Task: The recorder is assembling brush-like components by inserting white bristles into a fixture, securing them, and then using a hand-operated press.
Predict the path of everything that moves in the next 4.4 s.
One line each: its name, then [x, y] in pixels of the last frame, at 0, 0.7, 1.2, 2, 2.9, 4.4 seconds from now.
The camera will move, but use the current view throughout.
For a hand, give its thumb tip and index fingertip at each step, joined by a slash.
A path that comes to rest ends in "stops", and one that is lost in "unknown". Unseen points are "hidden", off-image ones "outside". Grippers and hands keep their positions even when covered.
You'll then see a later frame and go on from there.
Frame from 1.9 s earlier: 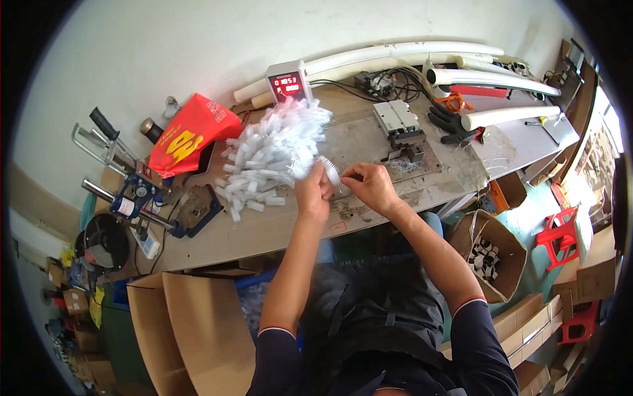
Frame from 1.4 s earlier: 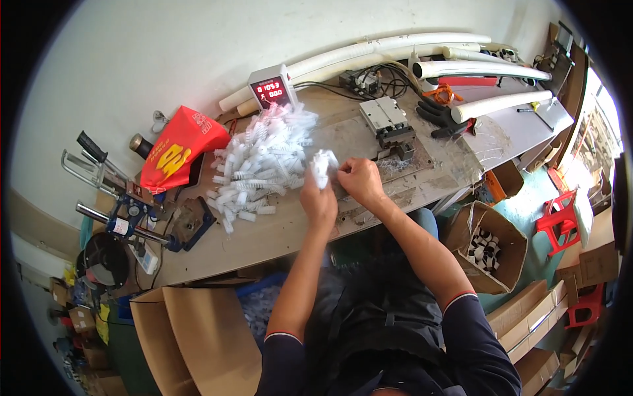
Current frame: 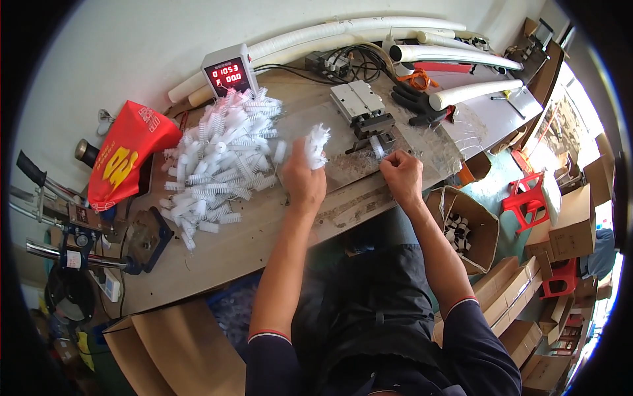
bunch of white bristle brushes: [316, 146] [311, 147] [348, 158] [349, 162] [357, 176] [347, 152]
small white bristle brush: [377, 148] [374, 148] [370, 147] [363, 146] [364, 154] hidden
left hand: [310, 149]/[314, 143] [306, 149]/[305, 139] [338, 161]/[341, 149] [329, 168]/[339, 152] [337, 174]/[348, 159] [356, 165]/[360, 165]
right hand: [386, 163]/[386, 164] [379, 149]/[384, 160] [376, 152]/[379, 158] [378, 152]/[378, 148] [373, 155]/[370, 158] [364, 165]/[363, 169]

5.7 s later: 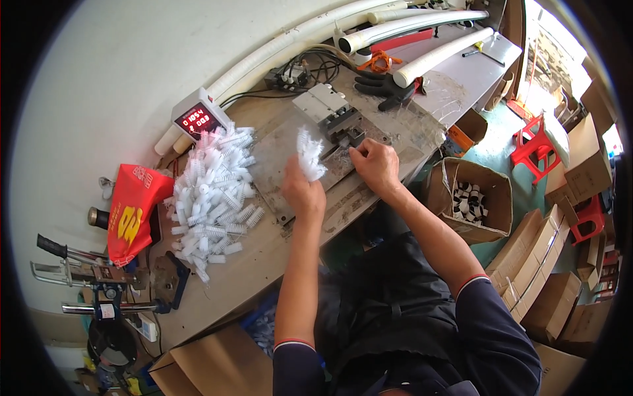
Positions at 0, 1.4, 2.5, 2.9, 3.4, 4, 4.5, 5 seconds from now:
bunch of white bristle brushes: [310, 155] [321, 168] [169, 390] hidden hidden hidden hidden hidden
small white bristle brush: hidden [340, 149] [363, 145] [351, 156] [346, 189] [294, 241] [187, 295] [162, 273]
left hand: [306, 163]/[304, 155] [314, 179]/[311, 169] [180, 390]/[176, 389] [207, 345]/[201, 342] [336, 226]/[333, 218] [296, 252]/[294, 248] [192, 301]/[199, 298] [167, 279]/[171, 274]
right hand: [351, 150]/[360, 153] [351, 149]/[353, 144] [358, 143]/[362, 153] [346, 155]/[356, 168] [338, 193]/[347, 201] [291, 229]/[292, 230] [247, 265]/[237, 257] [128, 222]/[130, 221]

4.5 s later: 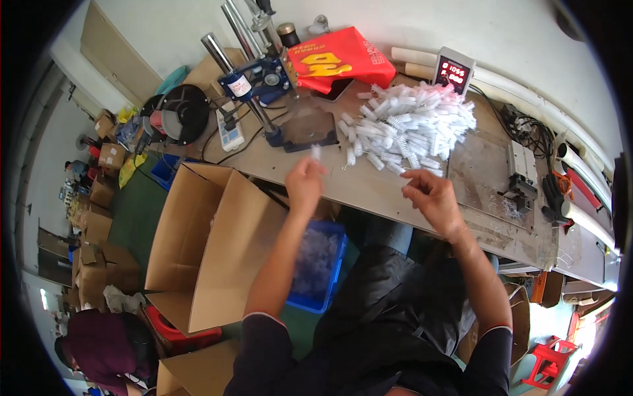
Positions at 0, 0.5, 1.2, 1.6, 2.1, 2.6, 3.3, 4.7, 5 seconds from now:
small white bristle brush: [315, 153] [312, 119] [315, 116] [313, 118] [312, 119] [314, 117] [307, 121] hidden hidden
blue hand-operated lever press: [267, 84] [267, 84] [267, 84] [274, 83] [270, 87] [265, 87] [259, 94] [273, 83] [273, 83]
left hand: [316, 162]/[321, 165] [311, 127]/[318, 128] [317, 123]/[315, 124] [315, 123]/[313, 126] [313, 124]/[311, 127] [313, 120]/[314, 123] [309, 124]/[312, 128] [303, 193]/[301, 188] [356, 188]/[355, 183]
right hand: [405, 191]/[403, 179] [355, 62]/[353, 64] outside outside [355, 34]/[363, 25] [351, 79]/[363, 76] [347, 84]/[357, 85] [410, 162]/[414, 164] [440, 178]/[440, 181]

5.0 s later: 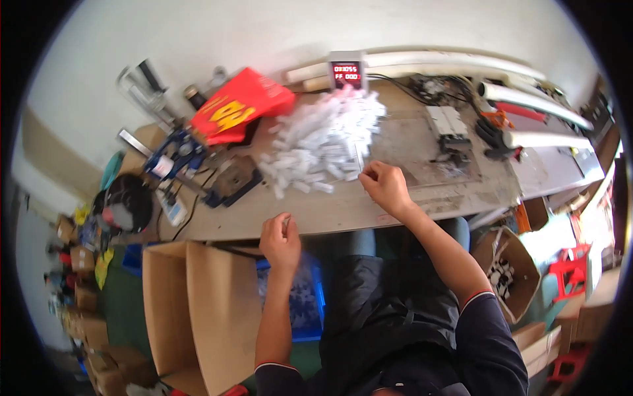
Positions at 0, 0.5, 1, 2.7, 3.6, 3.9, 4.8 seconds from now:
small white bristle brush: [358, 160] [455, 171] [451, 165] [445, 164] [447, 174] [451, 174] [197, 205]
left hand: [291, 219]/[287, 215] [402, 156]/[400, 152] [397, 147]/[394, 145] [432, 166]/[431, 162] [429, 184]/[439, 174] [454, 182]/[449, 178] [203, 208]/[199, 207]
right hand: [364, 176]/[366, 178] [458, 190]/[458, 191] [455, 181]/[456, 184] [451, 170]/[452, 177] [456, 170]/[452, 171] [457, 173]/[454, 175] [254, 161]/[250, 150]

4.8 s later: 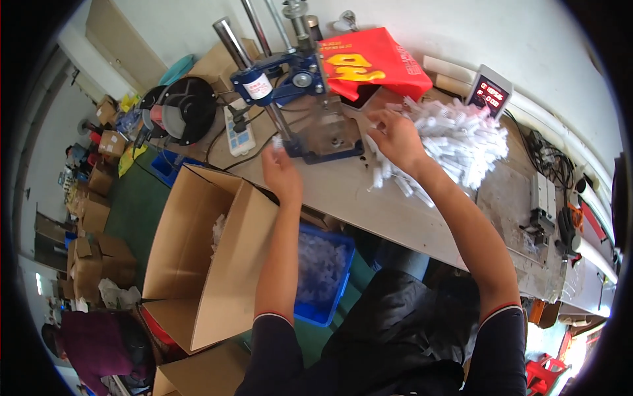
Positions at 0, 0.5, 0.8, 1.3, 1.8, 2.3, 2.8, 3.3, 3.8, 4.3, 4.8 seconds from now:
small white bristle brush: [277, 144] [288, 138] [285, 128] [313, 152] [321, 148] [323, 147] [321, 146] stops
blue hand-operated lever press: [301, 84] [306, 85] [298, 89] [296, 99] [295, 103] [298, 101] [297, 96] [294, 101] [295, 99] stops
left hand: [282, 150]/[277, 146] [291, 144]/[287, 141] [285, 134]/[283, 134] [309, 161]/[310, 154] [317, 155]/[317, 151] [320, 153]/[318, 148] [316, 152]/[317, 151] [318, 154]/[322, 153] [317, 155]/[321, 156] [316, 153]/[320, 154] [316, 150]/[318, 153]
right hand: [371, 131]/[370, 116] [337, 127]/[341, 117] [333, 149]/[343, 137] [363, 30]/[361, 29] outside [428, 74]/[409, 59] [419, 131]/[411, 111] [411, 75]/[411, 64] [396, 144]/[404, 130] [388, 145]/[401, 139] [392, 145]/[404, 141]

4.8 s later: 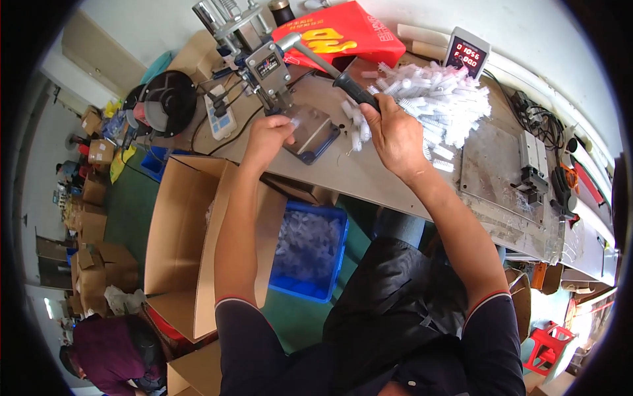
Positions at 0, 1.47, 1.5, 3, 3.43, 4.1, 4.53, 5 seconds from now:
small white bristle brush: hidden hidden hidden [422, 171] [503, 195] [523, 197] stops
left hand: [292, 124]/[294, 127] [232, 217]/[227, 208] [236, 218]/[231, 209] [410, 159]/[411, 152] [412, 167]/[416, 160] [475, 170]/[480, 166] stops
right hand: [362, 108]/[375, 104] [404, 144]/[407, 140] [404, 143]/[408, 139] [427, 187]/[433, 187] [500, 212]/[501, 213] [520, 211]/[520, 214] stops

